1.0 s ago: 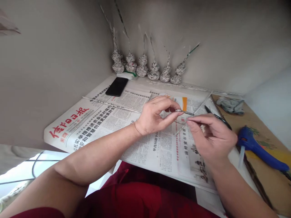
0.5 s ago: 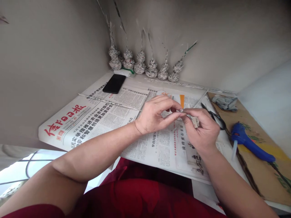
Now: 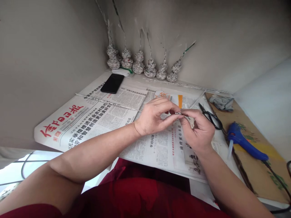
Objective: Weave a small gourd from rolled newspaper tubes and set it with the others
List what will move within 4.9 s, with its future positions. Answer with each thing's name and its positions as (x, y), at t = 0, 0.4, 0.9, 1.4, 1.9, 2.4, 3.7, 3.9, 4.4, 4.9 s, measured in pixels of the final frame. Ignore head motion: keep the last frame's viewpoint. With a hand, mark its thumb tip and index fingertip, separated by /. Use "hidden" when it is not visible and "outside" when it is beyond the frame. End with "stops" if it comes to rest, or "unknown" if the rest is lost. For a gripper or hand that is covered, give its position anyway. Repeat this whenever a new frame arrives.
small coiled newspaper tube piece: (179, 113) (182, 112) (181, 113) (183, 116) (183, 116) (181, 111) (170, 96) (170, 97) (174, 103) (173, 102)
thin white stick: hidden hidden hidden hidden hidden hidden hidden (183, 90) (214, 103) (201, 108)
left hand: (184, 116)/(181, 114) (184, 115)/(181, 113) (186, 118)/(184, 113) (186, 121)/(185, 117) (186, 121)/(185, 117) (182, 115)/(181, 111) (168, 97)/(171, 95) (170, 98)/(173, 96) (174, 104)/(176, 101) (175, 103)/(176, 102)
right hand: (180, 117)/(181, 113) (183, 116)/(182, 112) (184, 117)/(180, 115) (181, 117)/(177, 112) (181, 116)/(178, 114) (198, 116)/(195, 112) (170, 102)/(170, 103) (181, 95)/(183, 96) (193, 104)/(198, 100) (187, 107)/(189, 104)

